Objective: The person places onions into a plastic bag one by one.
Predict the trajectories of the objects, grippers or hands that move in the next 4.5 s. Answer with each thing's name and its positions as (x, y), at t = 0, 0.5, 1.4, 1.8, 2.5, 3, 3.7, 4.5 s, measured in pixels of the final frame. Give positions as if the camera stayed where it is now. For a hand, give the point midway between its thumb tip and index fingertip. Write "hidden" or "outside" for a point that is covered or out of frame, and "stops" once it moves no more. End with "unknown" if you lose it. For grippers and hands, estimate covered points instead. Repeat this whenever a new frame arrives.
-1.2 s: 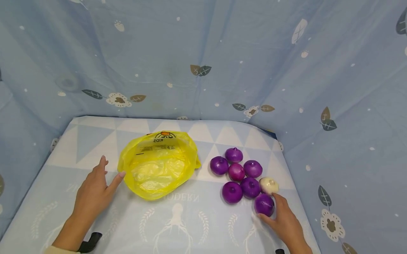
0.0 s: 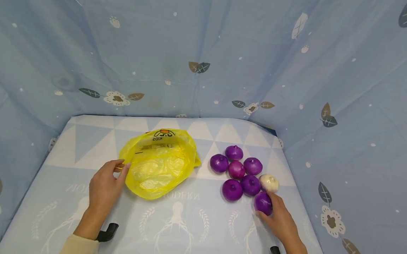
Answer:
purple onion: (263, 203) (264, 204) (262, 204) (259, 201) (241, 188) (220, 181) (191, 172) (170, 167)
right hand: (262, 202) (261, 202) (261, 202) (257, 199) (238, 188) (217, 183) (189, 174) (168, 169)

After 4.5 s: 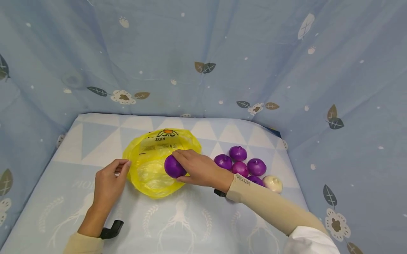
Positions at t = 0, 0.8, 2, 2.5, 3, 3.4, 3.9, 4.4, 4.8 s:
purple onion: (175, 166) (161, 161) (151, 151) (150, 148) (147, 146) (146, 149) stops
right hand: (173, 167) (159, 161) (151, 152) (150, 148) (146, 148) (141, 149) (143, 150) (148, 153) (150, 157)

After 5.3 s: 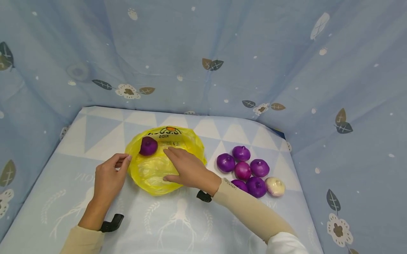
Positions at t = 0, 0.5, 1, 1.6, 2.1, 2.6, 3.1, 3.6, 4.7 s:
purple onion: (239, 186) (239, 186) (239, 186) (239, 186) (237, 190) (237, 190) (237, 189) (236, 190) (219, 185)
right hand: (162, 165) (192, 172) (221, 177) (233, 185) (237, 186) (234, 188) (234, 190) (234, 190) (216, 184)

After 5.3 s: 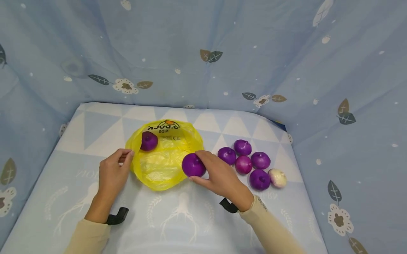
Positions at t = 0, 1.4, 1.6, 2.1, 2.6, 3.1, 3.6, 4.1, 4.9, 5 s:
purple onion: (193, 166) (166, 144) (166, 142) (165, 135) stops
right hand: (190, 167) (164, 145) (164, 142) (164, 136) (163, 136) (161, 135) (163, 139) (165, 138) (166, 147) (168, 149)

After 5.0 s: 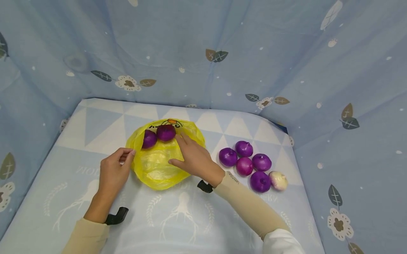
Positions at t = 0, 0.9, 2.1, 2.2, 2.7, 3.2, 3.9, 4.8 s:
right hand: (170, 148) (210, 168) (276, 175) (276, 175) (277, 176) (276, 176) (277, 178) (279, 176)

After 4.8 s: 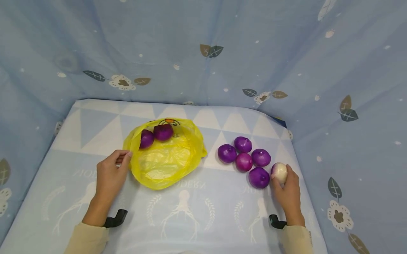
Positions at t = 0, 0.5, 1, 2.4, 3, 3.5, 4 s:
white onion: (279, 173) (276, 161) (238, 157) (174, 150) (179, 140) (178, 135) (178, 134)
right hand: (279, 171) (275, 161) (235, 157) (174, 150) (180, 138) (182, 133) (180, 131)

